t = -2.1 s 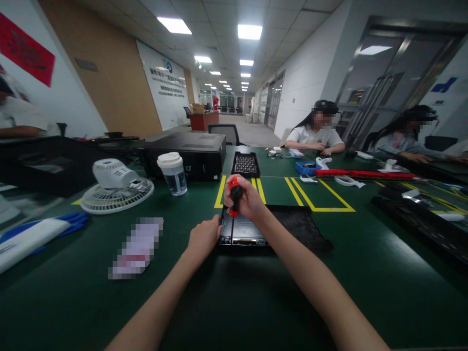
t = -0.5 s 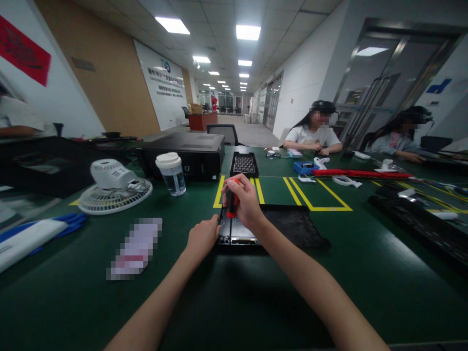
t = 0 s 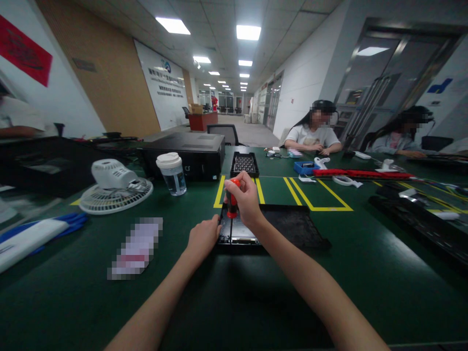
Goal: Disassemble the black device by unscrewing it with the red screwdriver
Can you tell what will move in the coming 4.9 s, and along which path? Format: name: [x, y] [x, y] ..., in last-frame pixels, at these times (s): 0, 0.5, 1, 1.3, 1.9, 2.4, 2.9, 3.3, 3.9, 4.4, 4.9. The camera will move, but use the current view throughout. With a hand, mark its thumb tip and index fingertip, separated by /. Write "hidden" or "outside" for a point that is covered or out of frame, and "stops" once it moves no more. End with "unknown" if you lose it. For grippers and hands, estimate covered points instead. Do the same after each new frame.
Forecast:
right hand: [227, 182]/[234, 186] [227, 182]/[236, 188] [227, 180]/[236, 189] [227, 180]/[236, 189] [225, 181]/[220, 179] [227, 182]/[223, 179] [236, 174]/[229, 186] [237, 173]/[232, 188] [237, 173]/[230, 188] stops

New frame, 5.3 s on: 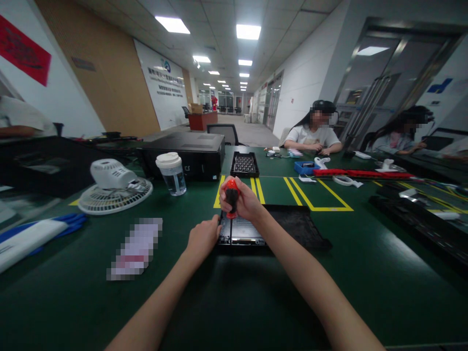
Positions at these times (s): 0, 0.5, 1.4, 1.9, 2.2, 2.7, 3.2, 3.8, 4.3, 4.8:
right hand: [234, 177]/[225, 188] [236, 179]/[228, 187] [233, 182]/[238, 187] [230, 182]/[239, 187] [230, 182]/[240, 188] [228, 185]/[239, 191] [227, 184]/[239, 192] [231, 184]/[234, 188] [239, 175]/[226, 187] [230, 188]/[226, 193]

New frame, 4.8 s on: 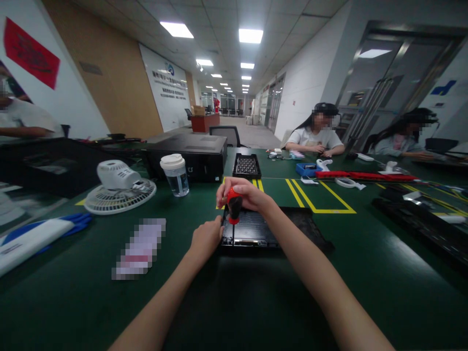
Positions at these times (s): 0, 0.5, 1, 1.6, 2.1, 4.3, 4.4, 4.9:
red and black screwdriver: [234, 212] [235, 208] [236, 207] [238, 205] [237, 205] [238, 195] [234, 204] [235, 203]
right hand: [235, 189]/[230, 194] [237, 184]/[225, 191] [237, 184]/[232, 192] [240, 179]/[235, 187] [238, 180]/[233, 188] [236, 178]/[229, 184] [242, 178]/[230, 184] [242, 178]/[230, 181]

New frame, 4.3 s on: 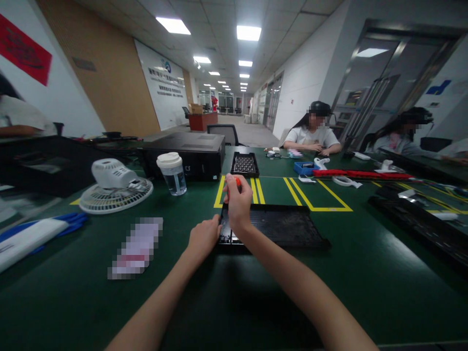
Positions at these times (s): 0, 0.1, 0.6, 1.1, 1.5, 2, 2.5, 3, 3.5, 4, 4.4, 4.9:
red and black screwdriver: [235, 193] [232, 203] [232, 202] [233, 202] [232, 204] stops
right hand: [233, 176]/[227, 182] [239, 176]/[227, 182] [239, 177]/[227, 179] [237, 177]/[227, 184] [238, 180]/[228, 185] [239, 184]/[231, 184] [237, 185]/[233, 183] [237, 185]/[238, 183] [236, 185]/[239, 183] [228, 190]/[235, 187] stops

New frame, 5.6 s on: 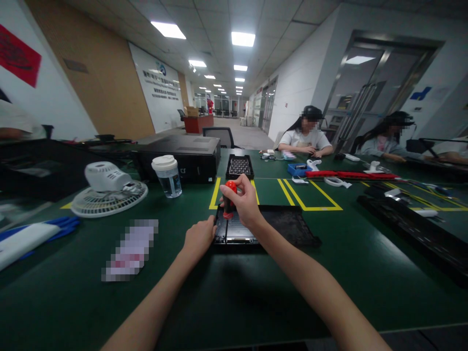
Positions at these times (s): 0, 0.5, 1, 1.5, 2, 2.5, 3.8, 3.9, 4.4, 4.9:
red and black screwdriver: [229, 207] [228, 207] [259, 195] [335, 235] [353, 246] [349, 245] [319, 213] [313, 205] [294, 192] [284, 185]
black plastic cover panel: [265, 228] [264, 229] [256, 226] [252, 225] [259, 231] [264, 236] [271, 184] [268, 181] [261, 168] [256, 163]
left hand: [217, 227]/[214, 224] [216, 227]/[214, 223] [216, 226]/[214, 222] [216, 227]/[214, 223] [225, 242]/[229, 245] [254, 281]/[254, 275] [241, 255]/[241, 255] stops
right hand: [224, 188]/[233, 188] [223, 190]/[233, 189] [270, 165]/[261, 169] [298, 242]/[294, 241] [313, 242]/[308, 243] [307, 228]/[300, 220] [289, 206]/[290, 209] [285, 200]/[286, 202] [275, 184]/[277, 183] [268, 180]/[271, 176]

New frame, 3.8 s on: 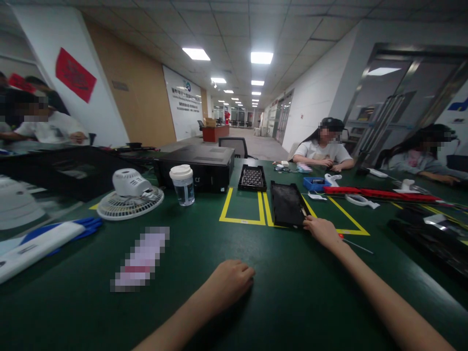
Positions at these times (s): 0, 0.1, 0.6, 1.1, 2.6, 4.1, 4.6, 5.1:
red and black screwdriver: [342, 238] [334, 228] [311, 210] [300, 201] outside hidden hidden [298, 241]
black plastic cover panel: [287, 204] [284, 199] [276, 183] [271, 177] [279, 181] stops
black corded device body: [437, 250] [437, 250] [437, 250] hidden [417, 255] [277, 256] [270, 257] [267, 252]
left hand: [251, 280]/[250, 280] [251, 282]/[250, 282] [250, 279]/[249, 281] [252, 283]/[250, 284] [255, 285]/[254, 285] [267, 336]/[268, 302] [246, 311]/[257, 289] [244, 303]/[255, 282]
right hand: [306, 226]/[306, 229] [301, 218]/[302, 220] [290, 199]/[292, 198] [283, 194]/[285, 190] [430, 291]/[414, 275] [241, 252]/[246, 248] [238, 245]/[240, 238] [269, 220]/[270, 225]

